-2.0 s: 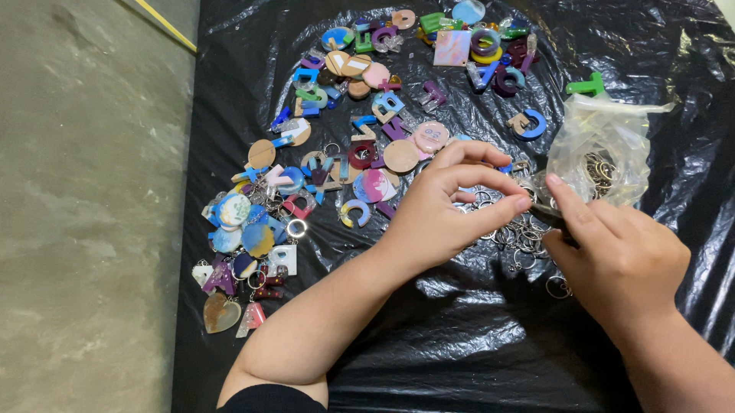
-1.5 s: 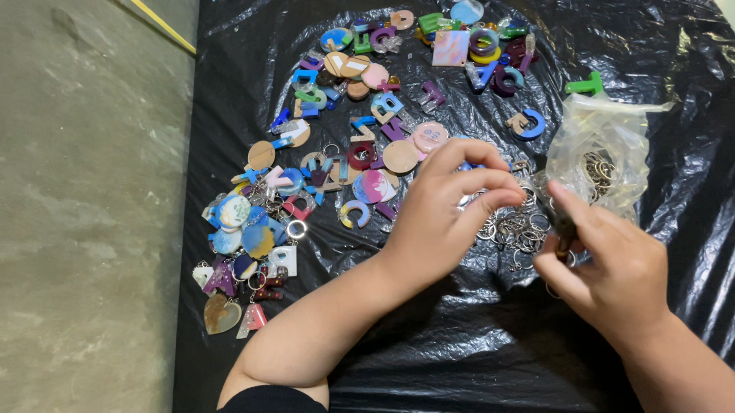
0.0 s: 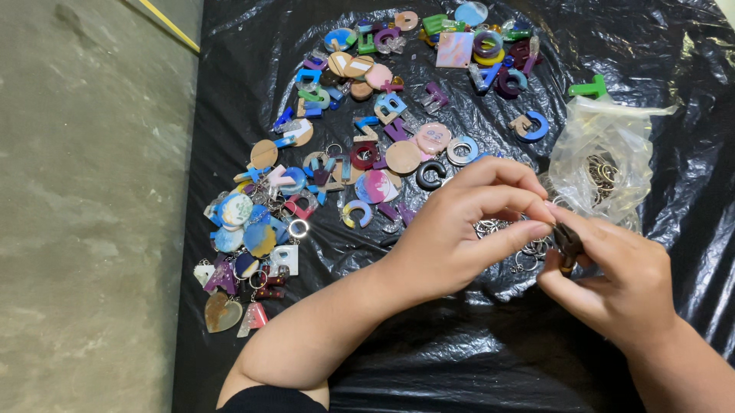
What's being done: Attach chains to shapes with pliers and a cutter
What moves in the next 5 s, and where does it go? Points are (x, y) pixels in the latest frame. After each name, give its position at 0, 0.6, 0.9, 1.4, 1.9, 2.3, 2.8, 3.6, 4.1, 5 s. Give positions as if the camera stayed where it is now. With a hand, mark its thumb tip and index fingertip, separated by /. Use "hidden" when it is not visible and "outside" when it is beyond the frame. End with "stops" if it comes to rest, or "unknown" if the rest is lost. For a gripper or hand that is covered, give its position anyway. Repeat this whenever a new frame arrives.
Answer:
dark pliers with yellow-trimmed handles: (567, 245) (573, 267) (568, 266) (566, 275) (562, 275) (562, 279) (563, 274) (539, 229) (512, 243) (489, 298)
black pliers with yellow-trimmed handles: hidden hidden hidden hidden hidden hidden hidden (442, 254) (417, 266) (405, 304)
metal key ring with short chain: (544, 237) (540, 241) (542, 235) (528, 253) (540, 249) (544, 252) (538, 254) (519, 206) (485, 224) (451, 285)
left hand: (541, 226)/(551, 223) (537, 228)/(551, 215) (547, 244)/(552, 210) (539, 238)/(547, 210) (540, 244)/(539, 238) (542, 252)/(541, 249) (538, 247)/(537, 245) (444, 274)/(425, 229) (413, 288)/(403, 261) (389, 315)/(422, 285)
right hand: (552, 251)/(548, 208) (546, 289)/(538, 262) (545, 296)/(547, 293) (543, 308)/(528, 294) (541, 301)/(562, 308) (546, 294)/(544, 287) (549, 290)/(527, 252) (538, 264)/(504, 232) (516, 276)/(479, 249) (491, 318)/(455, 298)

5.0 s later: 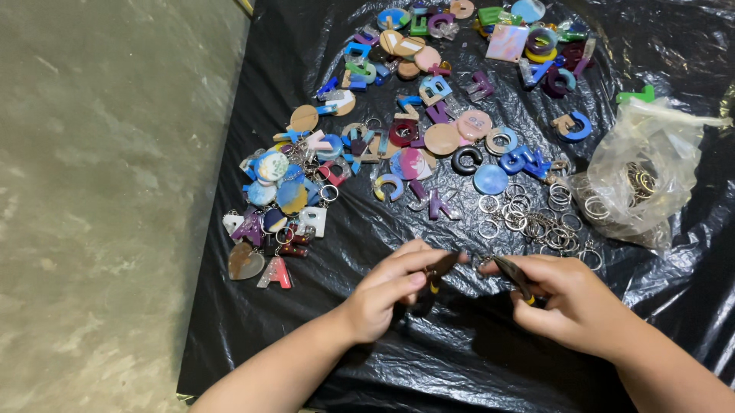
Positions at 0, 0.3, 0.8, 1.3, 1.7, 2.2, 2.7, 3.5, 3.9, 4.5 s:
dark pliers with yellow-trimmed handles: (518, 279) (521, 273) (521, 277) (514, 286) (515, 293) (515, 293) (521, 276) (506, 294) (503, 298) (510, 305)
black pliers with yellow-trimmed handles: (440, 268) (438, 255) (456, 291) (453, 293) (451, 298) (450, 298) (441, 286) (449, 296) (449, 297) (452, 302)
metal key ring with short chain: (481, 263) (489, 256) (489, 264) (485, 270) (484, 282) (482, 282) (480, 282) (476, 283) stops
left hand: (425, 274)/(458, 254) (435, 287)/(463, 254) (449, 351)/(476, 302) (441, 346)/(477, 300) (438, 335)/(475, 309) (440, 332)/(472, 311) (443, 314)/(438, 312) (435, 330)/(418, 316) (432, 331)/(418, 317) (430, 335)/(414, 315)
right hand: (516, 299)/(484, 275) (522, 295)/(488, 269) (518, 296)/(488, 271) (510, 303)/(481, 276) (511, 309)/(480, 285) (514, 307)/(483, 283) (508, 326)/(500, 291) (504, 310)/(516, 315) (502, 316)/(517, 319) (509, 320)/(522, 326)

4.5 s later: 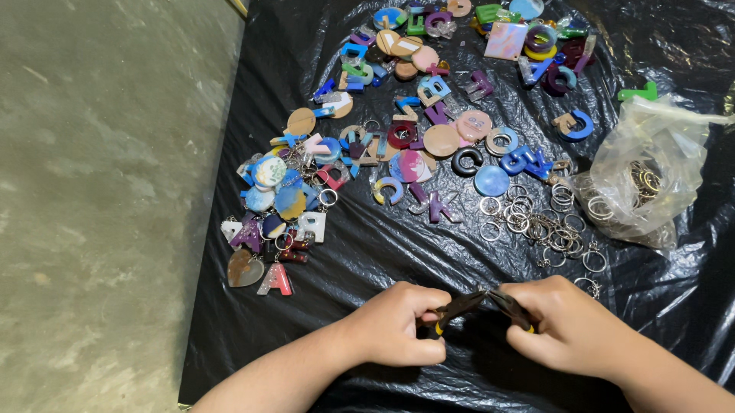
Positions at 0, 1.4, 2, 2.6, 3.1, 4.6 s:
dark pliers with yellow-trimmed handles: (514, 310) (533, 290) (541, 289) (552, 289) (544, 300) (526, 323)
black pliers with yellow-trimmed handles: (456, 309) (456, 310) (460, 313) (468, 316) (458, 311) (456, 332)
metal key ring with short chain: (483, 294) (485, 294) (493, 294) (499, 302) (491, 300) (498, 325)
left hand: (435, 343)/(417, 322) (436, 348)/(425, 335) (440, 350)/(424, 333) (458, 367)/(442, 347) (438, 343)/(419, 329) (424, 364)/(411, 340)
right hand: (514, 325)/(528, 331) (496, 312)/(485, 286) (498, 303)/(495, 299) (504, 303)/(503, 300) (535, 298)/(507, 284) (522, 325)/(495, 317)

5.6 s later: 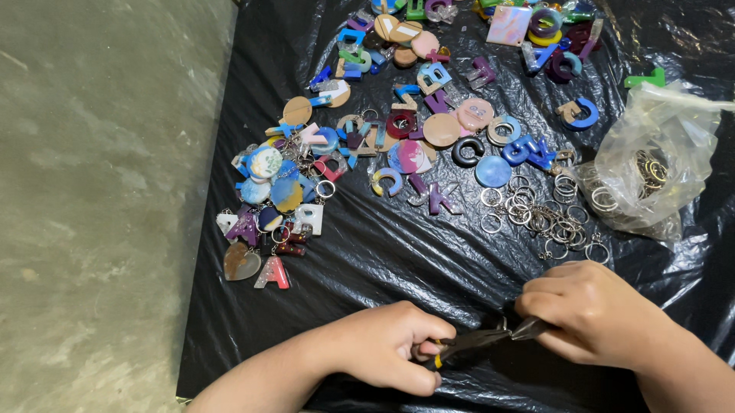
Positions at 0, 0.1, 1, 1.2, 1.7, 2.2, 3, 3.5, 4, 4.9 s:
dark pliers with yellow-trimmed handles: (532, 328) (532, 328) (530, 314) (525, 307) (524, 307) (524, 306) (520, 301) (521, 302) (524, 309) (543, 262)
black pliers with yellow-trimmed handles: (463, 343) (463, 344) (458, 332) (456, 325) (457, 324) (456, 326) (455, 315) (455, 319) (459, 334) (446, 300)
metal key ring with short chain: (503, 326) (502, 324) (488, 306) (494, 308) (494, 308) (486, 304) (486, 293) (490, 303) (491, 307) (472, 271)
left hand: (429, 379)/(415, 354) (431, 381)/(417, 357) (427, 371)/(412, 349) (424, 365)/(411, 343) (428, 365)/(412, 341) (427, 364)/(411, 342) (426, 357)/(408, 332) (427, 364)/(409, 337) (427, 375)/(412, 346) (427, 346)/(408, 331)
right hand: (525, 324)/(535, 322) (524, 322)/(532, 321) (527, 310)/(533, 304) (522, 306)/(537, 307) (522, 306)/(537, 308) (523, 306)/(536, 307) (522, 301)/(544, 305) (534, 297)/(547, 300) (539, 290)/(544, 297) (523, 294)/(539, 266)

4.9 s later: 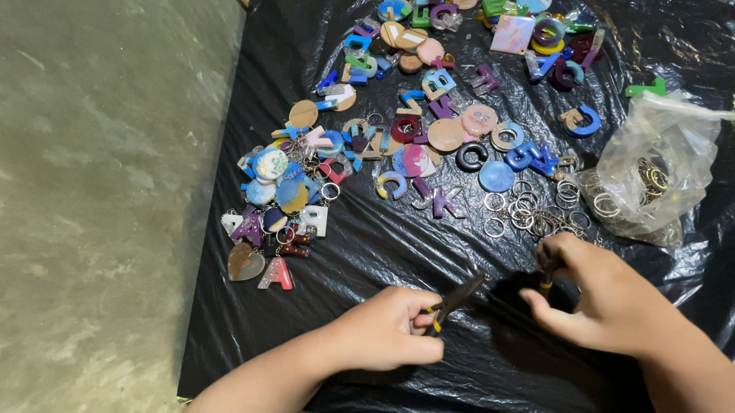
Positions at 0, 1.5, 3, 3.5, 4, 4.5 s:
dark pliers with yellow-trimmed handles: (547, 265) (516, 271) (504, 281) stops
black pliers with yellow-trimmed handles: (451, 302) (442, 288) (442, 273) stops
metal key ring with short chain: (477, 273) (478, 266) (474, 247) stops
left hand: (432, 347)/(414, 331) (433, 317)/(409, 313) (441, 296)/(415, 296) stops
right hand: (527, 297)/(542, 270) (525, 260)/(514, 244) (510, 311)/(484, 314) (506, 319)/(489, 326) (509, 319)/(492, 328) (508, 321)/(496, 330)

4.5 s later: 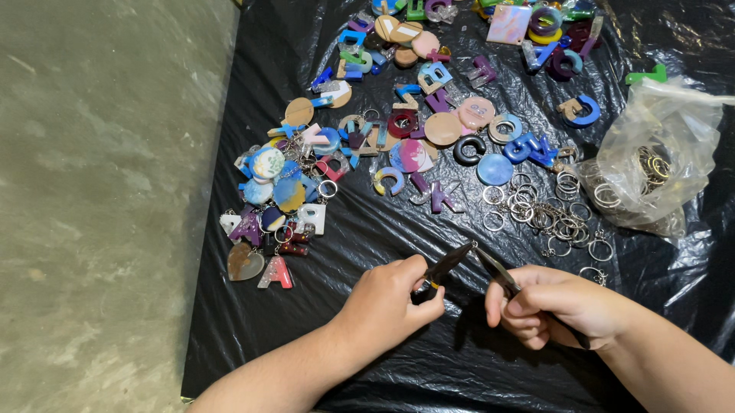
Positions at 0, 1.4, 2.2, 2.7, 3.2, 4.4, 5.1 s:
dark pliers with yellow-trimmed handles: (504, 279) (506, 282) (502, 280) (506, 273) (513, 264) (506, 265) (504, 262)
metal key ring with short chain: (474, 244) (471, 250) (469, 253) (464, 257) (465, 255) (466, 253) (468, 248)
left hand: (438, 293)/(413, 293) (425, 290)/(407, 282) (433, 309)/(409, 303) (434, 306)/(409, 302) (442, 320)/(428, 312) (434, 318)/(407, 306) (436, 313)/(410, 304)
right hand: (507, 313)/(495, 323) (511, 314)/(504, 330) (513, 306)/(496, 325) (510, 295)/(518, 305) (517, 280)/(535, 288) (511, 279)/(522, 281) (514, 278)/(526, 281)

